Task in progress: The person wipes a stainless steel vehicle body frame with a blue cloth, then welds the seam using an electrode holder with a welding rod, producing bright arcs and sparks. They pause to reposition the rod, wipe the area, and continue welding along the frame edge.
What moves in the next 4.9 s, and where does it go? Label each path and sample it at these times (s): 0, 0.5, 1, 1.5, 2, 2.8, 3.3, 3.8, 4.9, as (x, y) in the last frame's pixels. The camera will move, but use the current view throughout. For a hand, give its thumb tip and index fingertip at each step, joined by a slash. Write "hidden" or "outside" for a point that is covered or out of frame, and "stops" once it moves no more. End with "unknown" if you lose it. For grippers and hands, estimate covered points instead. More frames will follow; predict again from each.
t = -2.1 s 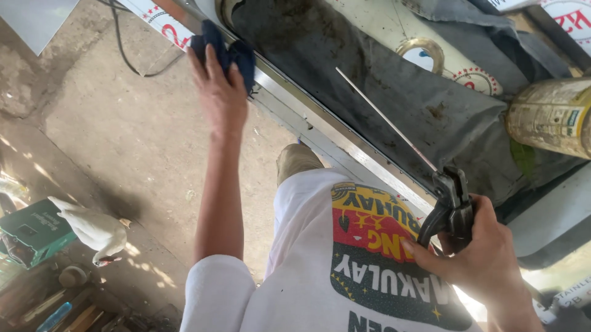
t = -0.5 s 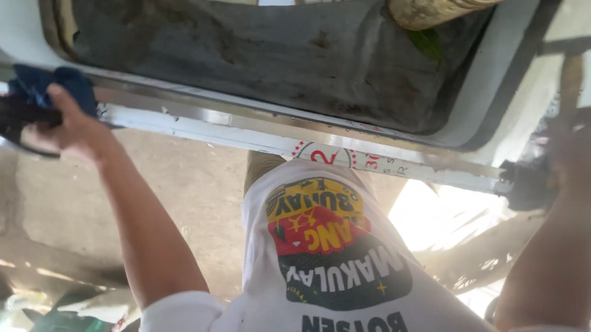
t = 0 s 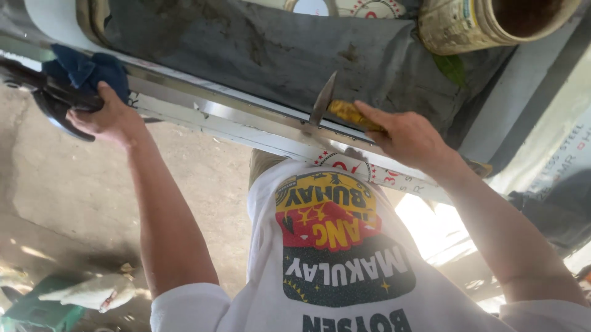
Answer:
blue cloth: (88, 71) (89, 80) (89, 79) (92, 78) (94, 84) (90, 84) (88, 88) (87, 93) (59, 81)
black electrode holder with welding rod: (54, 94) (52, 104) (55, 107) (59, 104) (59, 109) (63, 112) (67, 115) (75, 118) (27, 106)
yellow-handled hammer: (353, 114) (281, 94) (227, 77) (193, 73) (190, 64) (163, 73) (132, 73) (93, 63) (71, 58)
left hand: (99, 84)/(71, 97) (96, 89)/(86, 104) (94, 93)/(91, 111) (92, 90)/(95, 107) (90, 96)/(85, 107) (93, 98)/(82, 110) (90, 101)/(67, 111) (89, 104)/(70, 115) (46, 95)/(28, 114)
right hand: (366, 133)/(359, 95) (316, 119)/(304, 84) (283, 107)/(268, 73) (258, 92)/(242, 58) (257, 91)/(244, 58) (239, 103)/(225, 67) (217, 91)/(200, 58) (187, 82)/(172, 51) (177, 77)/(156, 42)

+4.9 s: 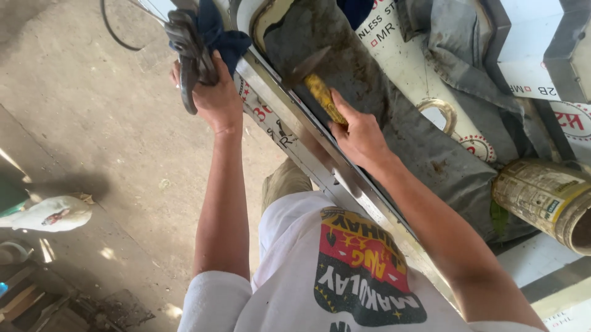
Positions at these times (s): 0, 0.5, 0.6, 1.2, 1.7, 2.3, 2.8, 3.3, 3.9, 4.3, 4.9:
blue cloth: (222, 39) (223, 45) (227, 46) (298, 118) (431, 140) (376, 192) (387, 193) (382, 198) (388, 193) (428, 194) (428, 194)
black electrode holder with welding rod: (190, 51) (194, 55) (193, 53) (268, 137) (258, 159) (284, 182) (442, 220) outside (535, 280) (503, 298) (488, 307)
yellow-handled hammer: (324, 98) (360, 87) (373, 108) (434, 125) stops
left hand: (215, 55)/(182, 55) (218, 59)/(191, 57) (222, 60)/(197, 60) (302, 137)/(296, 132) (299, 157)/(296, 164) (324, 184)/(318, 190) (433, 225)/(425, 203) (382, 211)/(386, 192) (399, 208)/(397, 192) (501, 331)/(504, 308) (487, 324)/outside
right hand: (333, 118)/(340, 82) (363, 111)/(367, 84) (378, 122)/(379, 98) (332, 147)/(331, 136) (448, 159)/(454, 155) (440, 262)/(445, 255) (430, 251)/(445, 213) outside/(564, 285) (528, 314)/(559, 259) outside/(523, 277) outside/(504, 288)

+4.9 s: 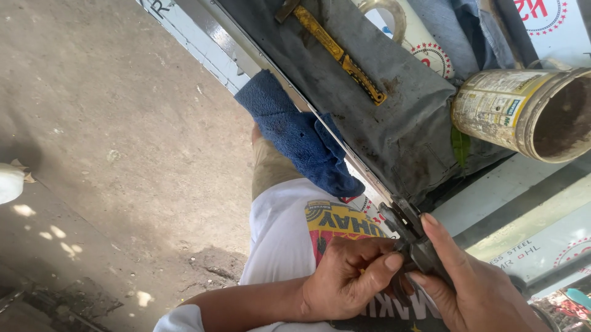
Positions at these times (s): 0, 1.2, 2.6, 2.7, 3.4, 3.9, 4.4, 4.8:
black electrode holder with welding rod: (418, 242) (417, 244) (411, 254) (415, 255) (391, 262) (391, 261) stops
left hand: (394, 259)/(401, 271) (393, 261)/(398, 276) (390, 262)/(400, 273) (392, 265)/(402, 277) (376, 274)/(385, 286) (375, 272)/(386, 285) (374, 270)/(387, 280) (374, 268)/(387, 279)
right hand: (420, 282)/(433, 219) (421, 284)/(436, 222) (416, 292)/(436, 234) (414, 297)/(435, 240) (395, 306)/(416, 255) (394, 303)/(414, 252) (393, 304)/(411, 249) (394, 304)/(411, 248)

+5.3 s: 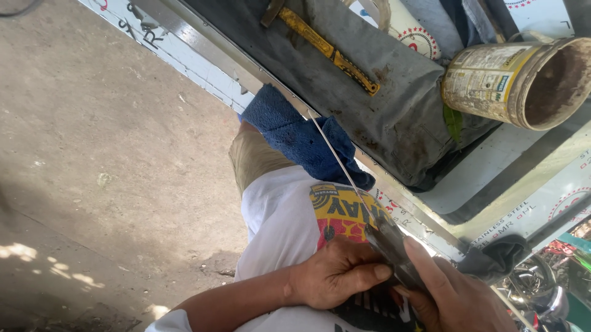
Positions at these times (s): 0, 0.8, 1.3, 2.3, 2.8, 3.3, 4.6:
blue cloth: (305, 138) (305, 138) (305, 138) (305, 138) (305, 138) (306, 141) (294, 133)
black electrode holder with welding rod: (394, 252) (397, 247) (399, 245) (400, 246) (410, 245) (417, 237) (396, 233)
left hand: (382, 270)/(397, 273) (385, 268)/(399, 275) (386, 264)/(400, 276) (388, 259)/(403, 270) (384, 265)/(391, 258) (315, 152)/(315, 123) (374, 265)/(377, 248)
right hand: (406, 292)/(415, 238) (408, 291)/(419, 239) (408, 290)/(417, 234) (408, 285)/(416, 232) (413, 282)/(427, 229) (420, 273)/(441, 217) (402, 272)/(415, 217)

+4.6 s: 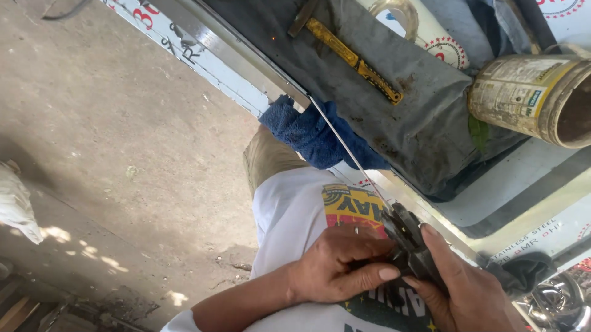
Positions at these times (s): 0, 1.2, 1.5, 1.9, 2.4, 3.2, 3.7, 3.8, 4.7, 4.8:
blue cloth: (316, 135) (316, 135) (316, 135) (316, 135) (302, 131) (313, 138) (311, 134) (310, 133) (327, 149) (327, 149)
black electrode holder with welding rod: (412, 244) (403, 243) (406, 247) (413, 251) (410, 249) (407, 241) (400, 241) (396, 242) (386, 242) (387, 242)
left hand: (388, 273)/(392, 256) (384, 268)/(391, 257) (387, 273)/(395, 250) (363, 246)/(367, 226) (310, 149)/(302, 122) (322, 162)/(315, 136) (326, 158)/(303, 123) (325, 154)/(306, 123) (360, 257)/(372, 244) (361, 255)/(372, 242)
right hand: (415, 285)/(433, 230) (407, 281)/(423, 224) (410, 283)/(428, 228) (415, 282)/(435, 233) (408, 283)/(433, 229) (406, 274)/(429, 219) (397, 275)/(418, 219) (395, 275)/(415, 218) (385, 275)/(401, 222) (387, 275)/(403, 221)

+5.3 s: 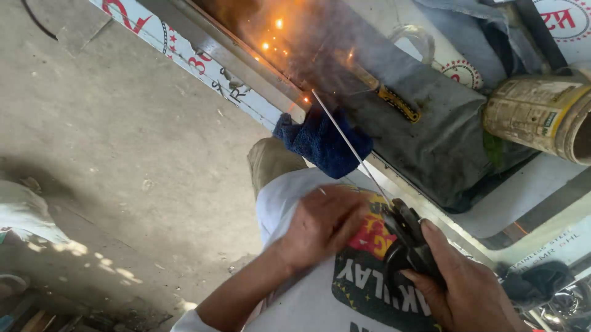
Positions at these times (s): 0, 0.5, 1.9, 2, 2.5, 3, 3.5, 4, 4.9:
blue cloth: (326, 138) (326, 138) (331, 126) (335, 131) (335, 122) (335, 122) (335, 122) (335, 122) (313, 109)
black electrode holder with welding rod: (411, 242) (412, 242) (396, 212) (402, 221) (402, 234) (391, 233) (392, 235) (393, 232) (397, 221)
left hand: (364, 213)/(366, 202) (371, 215)/(370, 210) (321, 153)/(326, 126) (317, 149)/(321, 126) (383, 254)/(392, 246) (379, 249)/(385, 254) (379, 248)/(388, 252) (378, 251)/(389, 234) (322, 152)/(324, 144)
right hand: (412, 277)/(428, 219) (411, 278)/(429, 218) (394, 252)/(420, 195) (394, 250)/(421, 194) (402, 268)/(420, 220) (394, 269)/(410, 217) (396, 271)/(413, 219) (398, 270)/(416, 219) (393, 252)/(418, 194)

